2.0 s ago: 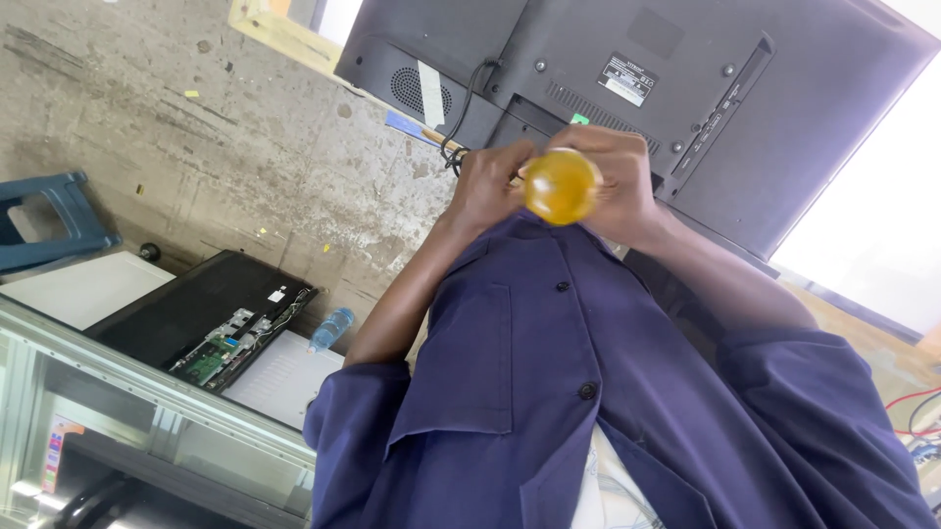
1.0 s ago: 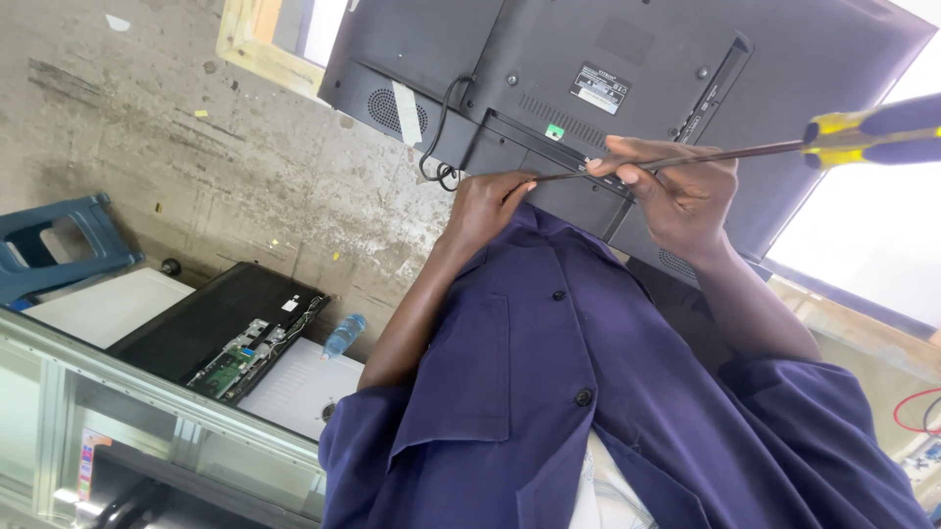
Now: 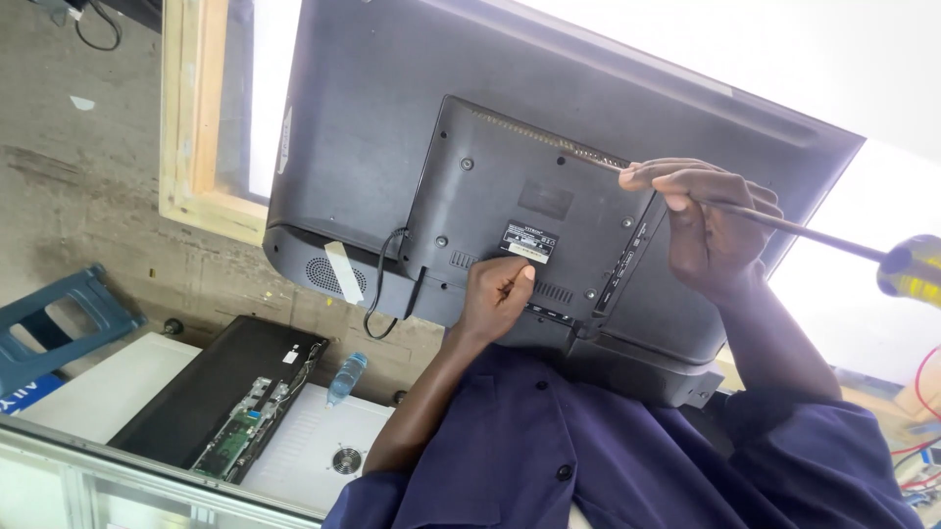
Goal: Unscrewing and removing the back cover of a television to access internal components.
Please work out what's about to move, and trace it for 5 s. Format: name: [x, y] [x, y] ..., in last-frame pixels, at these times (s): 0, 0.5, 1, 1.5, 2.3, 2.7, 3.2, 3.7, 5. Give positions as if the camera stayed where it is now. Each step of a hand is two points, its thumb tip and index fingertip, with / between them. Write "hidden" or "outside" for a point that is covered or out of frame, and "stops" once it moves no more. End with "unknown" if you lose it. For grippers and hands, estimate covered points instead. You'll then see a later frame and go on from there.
long screwdriver with yellow and black handle: [823, 238] [736, 204] [660, 197] [656, 309] [606, 98] [614, 128] [651, 103] [816, 187] [420, 395]
left hand: [531, 266]/[502, 294] [530, 186]/[551, 184] [571, 165]/[579, 157] [577, 162]/[574, 163] [575, 172]/[558, 165] [578, 155]/[549, 167] [596, 164]/[552, 162] [481, 200]/[515, 216] [390, 303]/[398, 281]
right hand: [678, 190]/[661, 181] [613, 182]/[599, 174] [601, 239]/[580, 192] [717, 396]/[631, 288] [576, 140]/[618, 145] [559, 180]/[581, 176] [576, 163]/[606, 172] [631, 219]/[637, 236] [347, 346]/[357, 341]

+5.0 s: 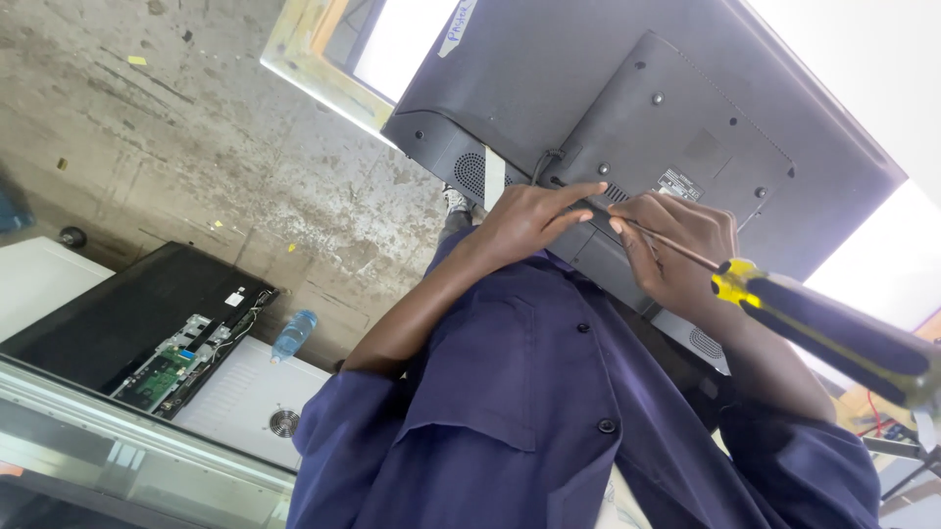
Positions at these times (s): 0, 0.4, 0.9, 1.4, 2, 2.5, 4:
long screwdriver with yellow and black handle: [720, 270] [729, 315] [706, 270] [676, 199] [846, 224] [878, 269] [582, 137]
left hand: [584, 207]/[598, 187] [589, 201]/[590, 200] [584, 194]/[586, 182] [581, 190]/[566, 192] [508, 185]/[537, 204] [504, 261]/[496, 291] [432, 277]/[429, 291]
right hand: [616, 220]/[611, 221] [914, 484]/[798, 371] [748, 320]/[620, 216] [610, 225]/[581, 214] [687, 238]/[666, 210] [739, 269]/[749, 235] [471, 138]/[478, 138]

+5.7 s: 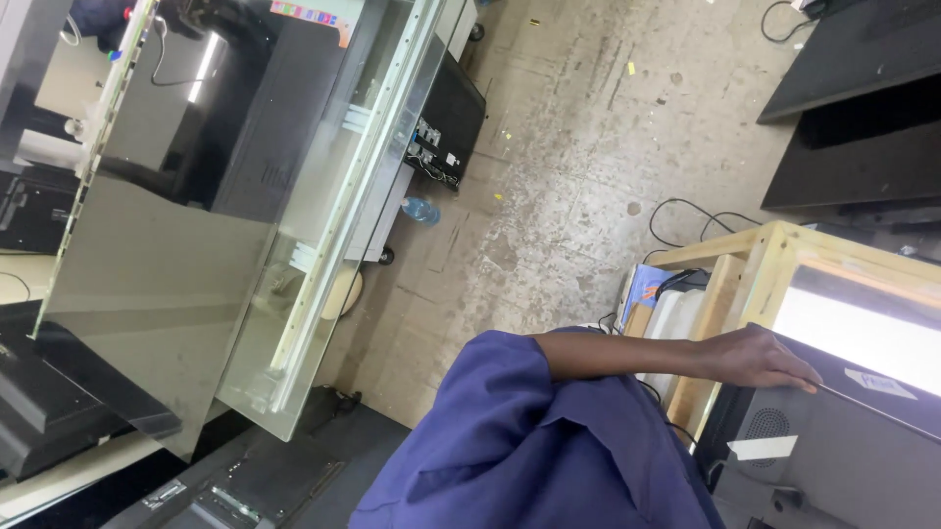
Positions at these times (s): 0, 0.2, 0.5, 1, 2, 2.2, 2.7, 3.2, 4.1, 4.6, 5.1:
long screwdriver with yellow and black handle: hidden hidden hidden hidden [921, 442] outside outside outside [924, 343] [880, 357] [880, 357]
left hand: [803, 394]/[822, 385] [809, 392]/[820, 387] [803, 388]/[830, 389] [795, 386]/[820, 389] [776, 379]/[791, 379] [791, 385]/[803, 375] [753, 360]/[775, 354] [638, 366]/[614, 371] [541, 322]/[539, 330] [597, 356]/[579, 350] [763, 498]/[779, 505]

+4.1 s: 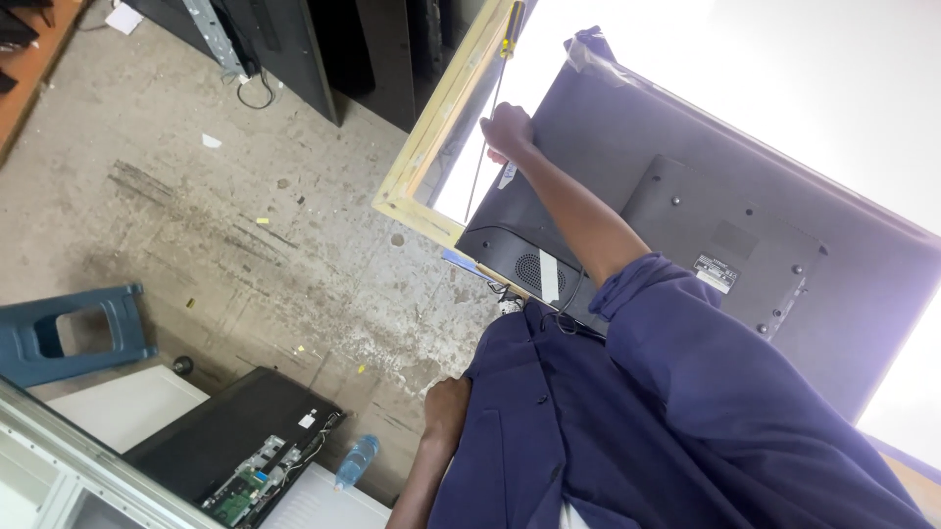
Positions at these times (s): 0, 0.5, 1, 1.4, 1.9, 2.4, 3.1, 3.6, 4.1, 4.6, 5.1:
long screwdriver with yellow and black handle: [494, 100] [497, 147] stops
black TV back cover panel with label: [723, 257] [723, 257] [723, 257] [723, 257] [723, 257] [723, 257] [723, 257] [730, 255] [750, 260] [780, 250] [777, 264]
left hand: [452, 394]/[461, 397] [470, 379]/[463, 392] [594, 282]/[603, 268] [635, 294]/[632, 235] [639, 281]/[635, 240] [651, 282]/[647, 244] [645, 278]/[644, 240] [638, 277]/[645, 239] [640, 274]/[655, 242] [656, 279]/[643, 231] [640, 270]/[643, 278]
right hand: [486, 116]/[491, 136] [529, 117]/[535, 146] [764, 259]/[782, 248] [731, 341]/[801, 314] [738, 341]/[779, 319] [742, 342]/[783, 323] [802, 304]/[834, 281] [822, 263]/[833, 243] [870, 250]/[869, 248] [899, 250]/[913, 244] [904, 230]/[904, 221]

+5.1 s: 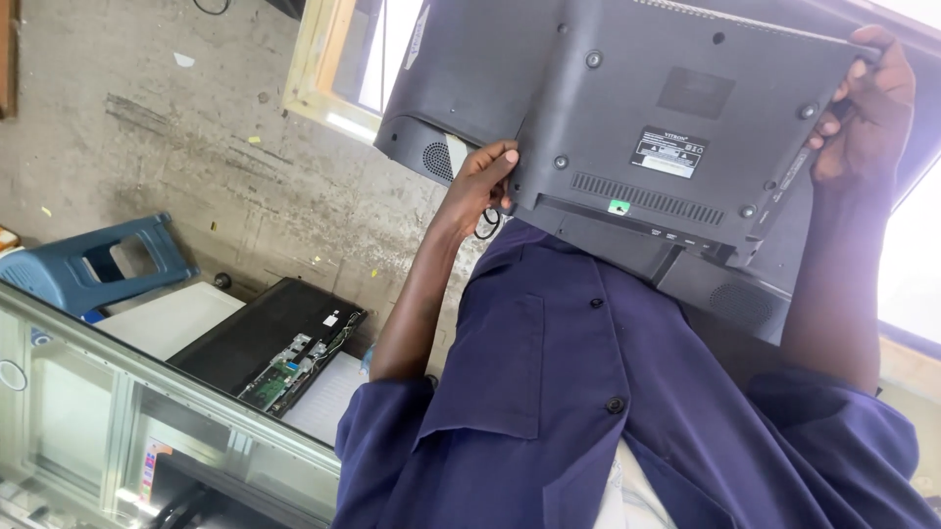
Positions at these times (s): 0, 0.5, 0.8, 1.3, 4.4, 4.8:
black TV back cover panel with label: [679, 125] [760, 95] [840, 111] [896, 182] [865, 329] [865, 329]
black power cord with white connector: [487, 220] [487, 220] [487, 220] [487, 220] [512, 189] [545, 204]
left hand: [518, 152]/[530, 160] [496, 124]/[514, 131] [521, 122]/[525, 124] [618, 152]/[604, 161] [622, 154]/[611, 158] [607, 141]/[594, 149]
right hand: [847, 55]/[854, 42] [890, 62]/[889, 64] [933, 128]/[940, 175] [938, 224]/outside outside/[939, 355] [845, 253]/[897, 223]

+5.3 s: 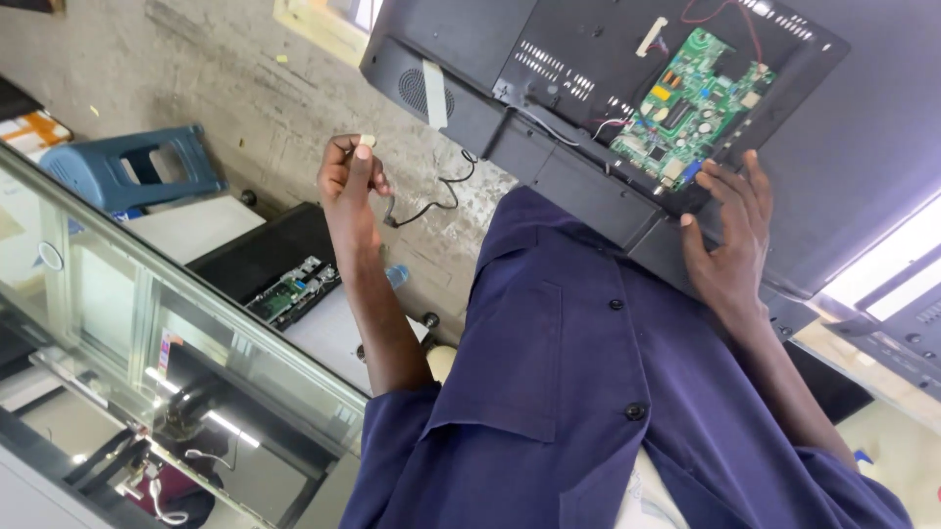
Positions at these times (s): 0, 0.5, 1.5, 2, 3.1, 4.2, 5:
black power cord with white connector: [438, 198] [367, 169] [285, 133] stops
long black TV speaker housing: [566, 184] [566, 184] [568, 179] [556, 193] [531, 223] [540, 226] [544, 224]
left hand: [362, 147]/[369, 149] [339, 144]/[342, 147] [430, 119]/[435, 68] [410, 121]/[429, 91] [413, 151]/[366, 117] [350, 99]/[381, 81] [340, 117]/[371, 96]
right hand: [690, 210]/[700, 177] [656, 257]/[696, 234] [659, 297]/[717, 257] [666, 307]/[712, 274] [625, 307]/[661, 299] [654, 316]/[675, 300] [641, 308]/[682, 279]

